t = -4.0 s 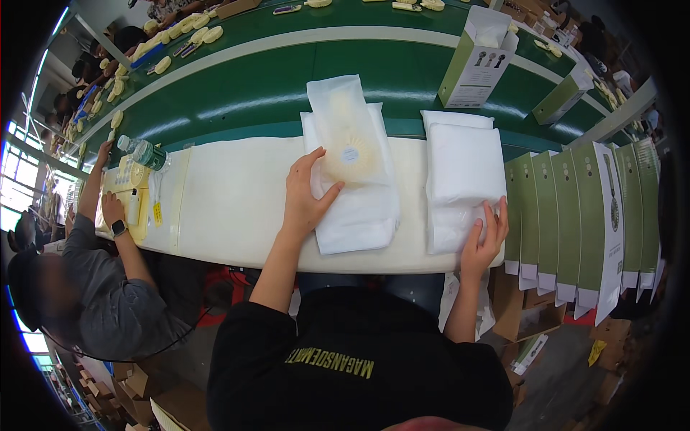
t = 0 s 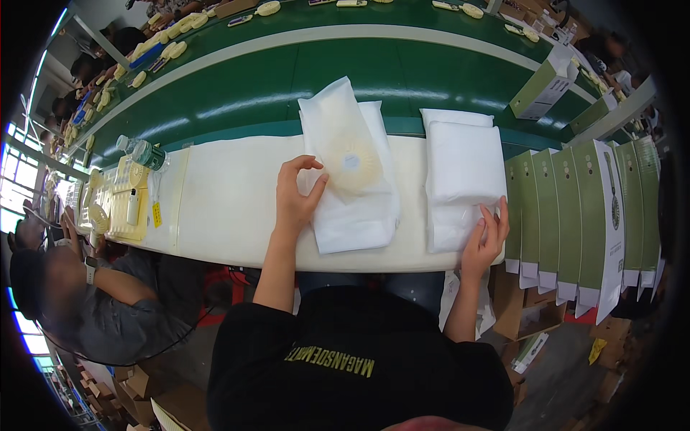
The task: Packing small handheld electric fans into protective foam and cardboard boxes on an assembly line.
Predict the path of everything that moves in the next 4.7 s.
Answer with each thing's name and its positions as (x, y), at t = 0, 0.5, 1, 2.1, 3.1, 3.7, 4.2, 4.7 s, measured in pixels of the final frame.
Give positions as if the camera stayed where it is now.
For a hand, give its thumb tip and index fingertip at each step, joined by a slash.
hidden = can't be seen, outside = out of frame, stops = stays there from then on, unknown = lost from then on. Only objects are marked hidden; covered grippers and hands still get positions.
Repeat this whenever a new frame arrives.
cream handheld fan with black display: hidden hidden hidden hidden (190, 206) (244, 174) (457, 241) (436, 253)
left hand: (327, 181)/(313, 159) (329, 183)/(317, 156) (326, 180)/(308, 151) (345, 198)/(341, 168) (355, 190)/(332, 146) (263, 204)/(237, 187) (373, 258)/(368, 244) (363, 223)/(359, 218)

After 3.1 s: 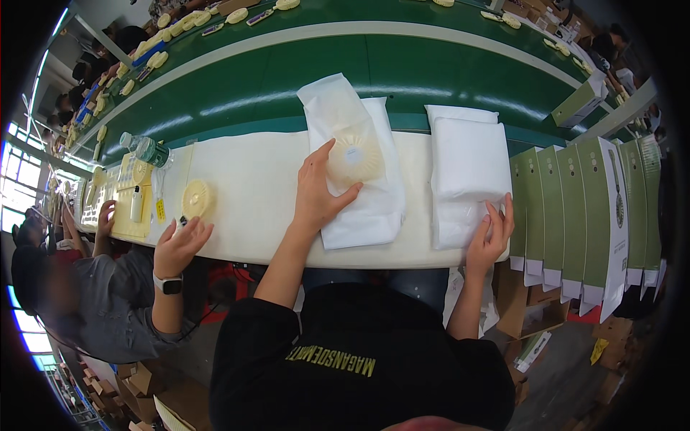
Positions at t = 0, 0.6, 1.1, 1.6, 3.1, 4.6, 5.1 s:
cream handheld fan with black display: (193, 207) (246, 173) (458, 244) (438, 255) (514, 274) hidden hidden
white foam sleeve: (365, 203) (365, 203) (365, 203) (364, 200) (481, 279) hidden hidden
green and white cardboard fan box: (605, 221) (605, 221) (605, 221) (605, 221) (612, 228) (462, 59) (462, 59)
left hand: (358, 186)/(334, 143) (266, 202)/(240, 186) (376, 256)/(370, 242) (366, 220)/(363, 216) (589, 240)/(624, 241) (331, 120)/(327, 117) (347, 171)/(331, 158)

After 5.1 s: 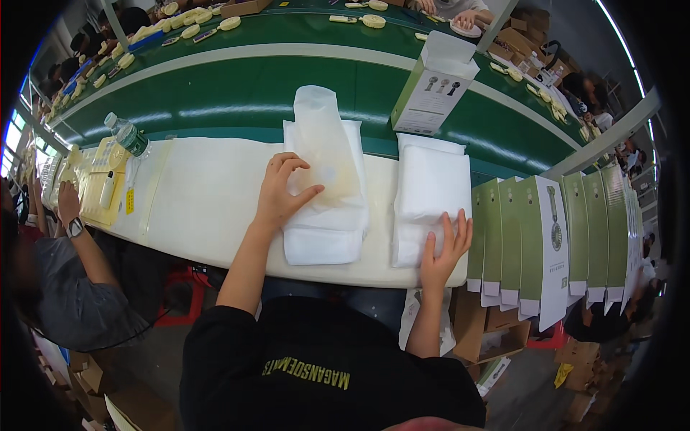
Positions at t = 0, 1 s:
left hand: (318, 185)/(304, 171) (312, 194)/(306, 155)

